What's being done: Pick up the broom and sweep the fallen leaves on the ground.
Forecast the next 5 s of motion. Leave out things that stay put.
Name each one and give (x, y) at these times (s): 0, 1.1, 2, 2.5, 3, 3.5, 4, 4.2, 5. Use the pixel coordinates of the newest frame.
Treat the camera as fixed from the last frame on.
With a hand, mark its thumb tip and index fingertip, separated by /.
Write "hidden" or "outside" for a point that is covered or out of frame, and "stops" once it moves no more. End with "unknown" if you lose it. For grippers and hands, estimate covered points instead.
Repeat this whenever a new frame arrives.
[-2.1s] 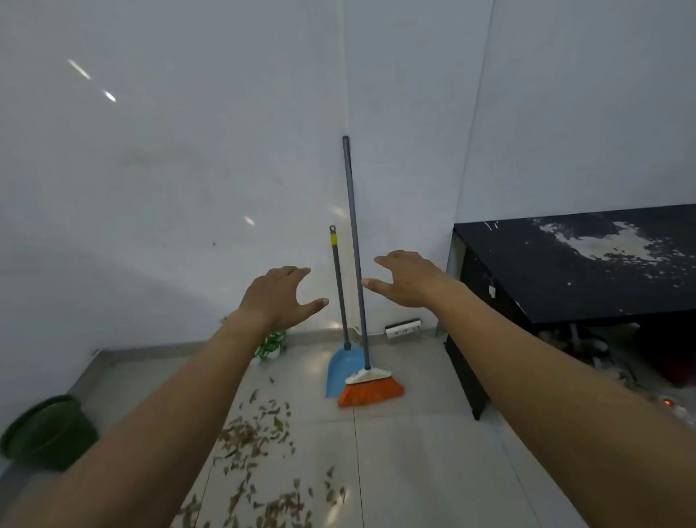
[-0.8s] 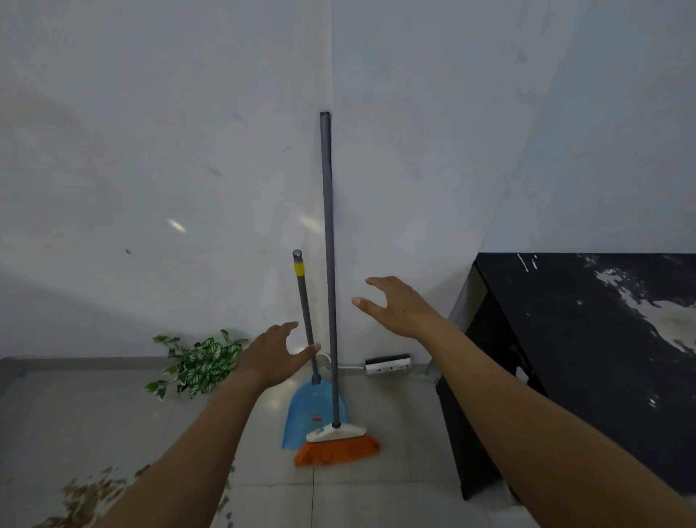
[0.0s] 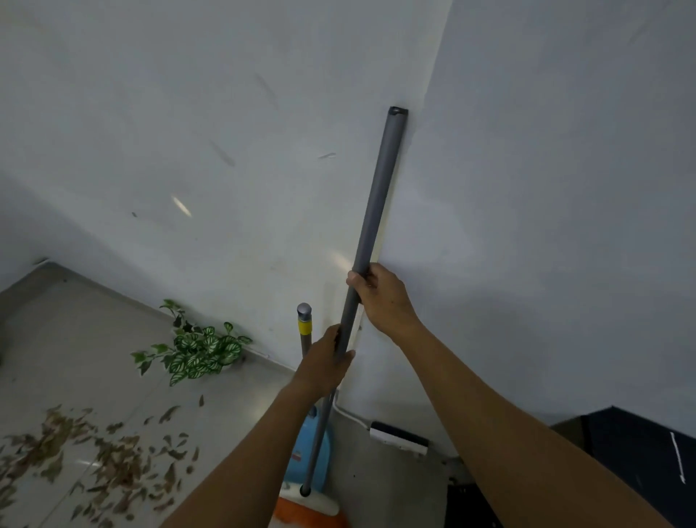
orange broom with gray handle: (348, 316) (153, 401) outside outside outside outside outside outside outside
dry brown leaves: (103, 463) (103, 463) (103, 463) (103, 463) (103, 463) hidden hidden hidden outside
left hand: (354, 349)/(346, 333) outside outside outside outside outside outside outside outside
right hand: (351, 272)/(353, 275) outside unknown

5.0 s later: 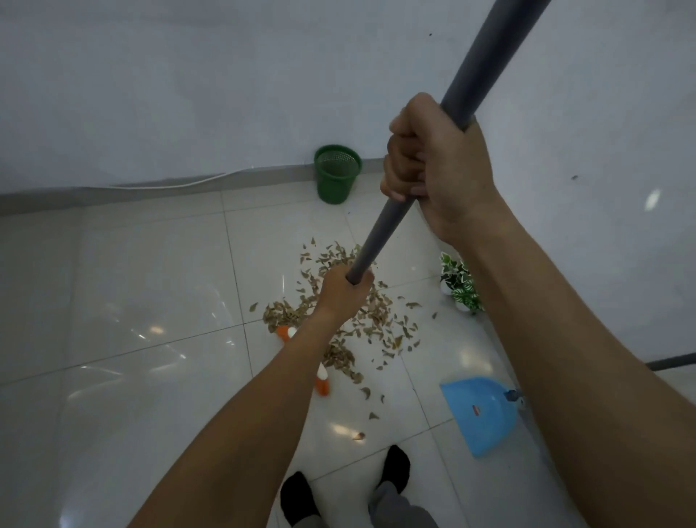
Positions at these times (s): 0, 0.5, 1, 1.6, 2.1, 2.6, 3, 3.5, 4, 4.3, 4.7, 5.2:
orange broom with gray handle: (369, 253) (308, 299) (339, 260) (418, 173) (308, 175) (263, 185) (362, 182) (403, 193) (312, 170) (331, 168) (388, 184) (412, 184)
dry brown leaves: (353, 327) (347, 328) (347, 328) (371, 282) (303, 222) (303, 222) (327, 234) (331, 196) (331, 196) (331, 196) (344, 194) (352, 191)
left hand: (367, 274)/(356, 287) (297, 319)/(286, 330) (322, 294)/(316, 298) (407, 213)/(399, 220) (300, 217)/(282, 212) (259, 224)/(244, 224) (354, 227)/(341, 222) (383, 232)/(371, 224) (293, 198)/(286, 193) (315, 199)/(309, 197) (373, 229)/(364, 217) (394, 231)/(382, 213)
right hand: (390, 128)/(430, 151) (367, 200)/(390, 223) (382, 173)/(402, 185) (474, 57)/(492, 68) (375, 89)/(379, 102) (297, 118)/(297, 122) (420, 92)/(422, 98) (506, 120)/(503, 130) (360, 137)/(354, 139) (375, 129)/(366, 129) (461, 132)/(443, 122) (512, 127)/(492, 117)

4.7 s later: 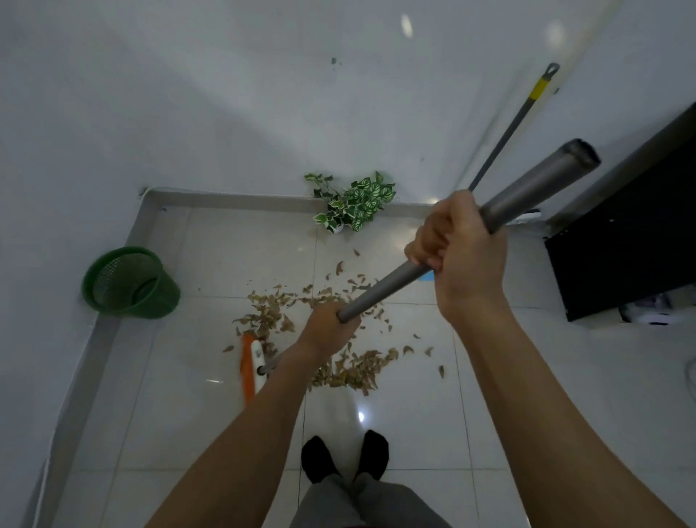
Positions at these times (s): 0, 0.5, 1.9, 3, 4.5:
orange broom with gray handle: (368, 299) (411, 281) (373, 272) (316, 224) (478, 295)
dry brown leaves: (339, 359) (367, 359) (311, 354) (260, 276) (380, 331)
left hand: (354, 319)/(344, 329) (386, 303)/(370, 312) (372, 297)/(351, 305) (327, 267)/(308, 266) (448, 310)/(434, 308)
right hand: (432, 201)/(453, 232) (521, 157)/(556, 189) (444, 133)/(463, 177) (368, 106)/(339, 119) (667, 243)/(667, 269)

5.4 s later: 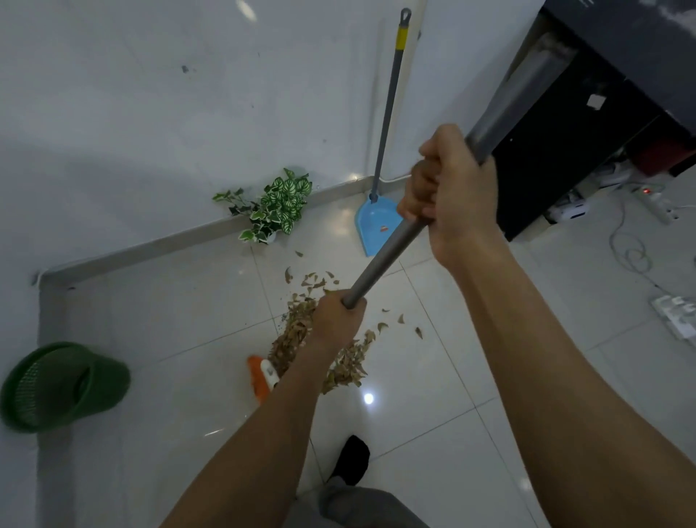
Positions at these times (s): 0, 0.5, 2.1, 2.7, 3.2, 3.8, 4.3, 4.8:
orange broom with gray handle: (368, 279) (329, 252) (328, 302) (342, 352) (343, 406) (344, 485) (302, 390) (470, 413)
dry brown leaves: (337, 359) (287, 361) (277, 330) (277, 330) (290, 378) (302, 423) (302, 423) (321, 399)
left hand: (361, 301)/(352, 312) (334, 276)/(314, 288) (331, 310)/(316, 305) (341, 354)/(330, 351) unknown
right hand: (419, 147)/(445, 172) (389, 85)/(409, 117) (418, 316)/(395, 345) (421, 404)/(380, 425) unknown

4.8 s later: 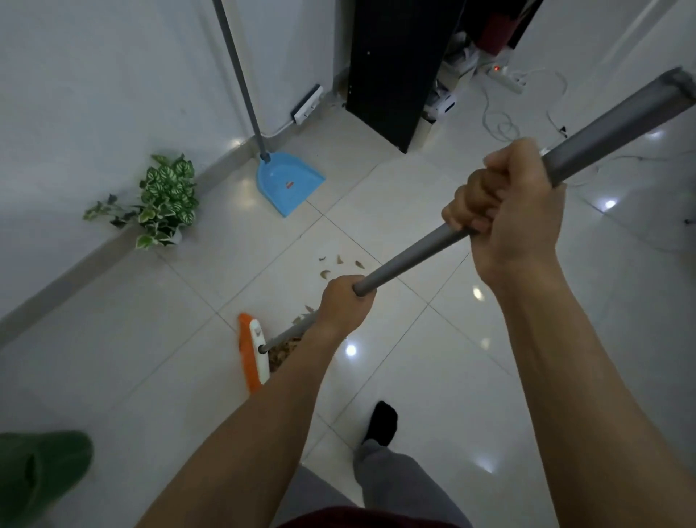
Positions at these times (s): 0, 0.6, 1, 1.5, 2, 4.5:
orange broom with gray handle: (383, 273) (440, 244) (336, 320) (391, 271) (472, 141) (444, 194)
dry brown leaves: (285, 352) (342, 333) (342, 333) (342, 333) (343, 296) (369, 291)
left hand: (370, 288)/(365, 301) (412, 257)/(411, 273) (321, 336)/(317, 351) (365, 303)/(365, 315) (432, 184)/(445, 189) (405, 230)/(411, 237)
right hand: (484, 158)/(509, 190) (607, 68)/(645, 110) (378, 219)/(405, 238) (426, 175)/(461, 180) outside (552, 75)/(581, 77)

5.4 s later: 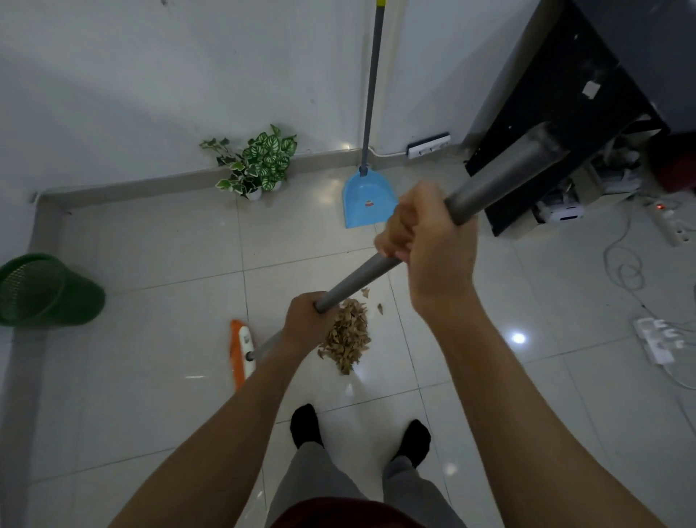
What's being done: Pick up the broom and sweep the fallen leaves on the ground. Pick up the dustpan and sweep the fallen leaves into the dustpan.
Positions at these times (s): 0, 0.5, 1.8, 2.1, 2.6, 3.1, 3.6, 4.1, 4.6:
orange broom with gray handle: (344, 290) (488, 290) (542, 262) (557, 259) (521, 273) (578, 232) (675, 95) outside outside
left hand: (330, 306)/(326, 317) (441, 295)/(444, 309) (482, 276)/(484, 291) (479, 274)/(480, 291) (451, 289)/(446, 310) (513, 255)/(511, 268) (490, 178)/(485, 168) (429, 85)/(423, 82) outside
right hand: (394, 196)/(414, 224) (655, 158)/outside (692, 123)/outside outside (692, 127)/outside (691, 152)/outside outside outside outside

